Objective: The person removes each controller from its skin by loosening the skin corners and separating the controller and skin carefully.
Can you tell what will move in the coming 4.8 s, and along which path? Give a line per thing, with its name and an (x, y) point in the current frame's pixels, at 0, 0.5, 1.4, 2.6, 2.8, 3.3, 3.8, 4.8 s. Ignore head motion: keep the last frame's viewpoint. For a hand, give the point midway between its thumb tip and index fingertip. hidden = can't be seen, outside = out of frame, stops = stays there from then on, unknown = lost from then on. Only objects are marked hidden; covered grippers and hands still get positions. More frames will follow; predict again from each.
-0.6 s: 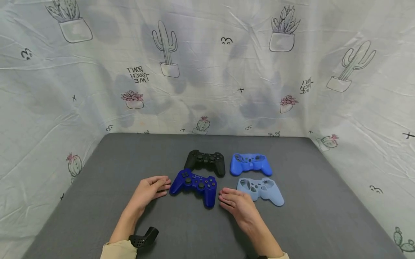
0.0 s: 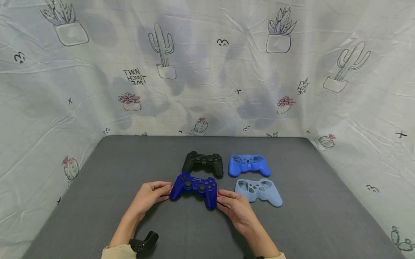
dark blue game controller: (195, 185) (194, 185) (195, 191) (205, 190) stops
left hand: (168, 186) (168, 187) (173, 190) (182, 193) stops
right hand: (216, 196) (215, 196) (214, 197) (224, 193) stops

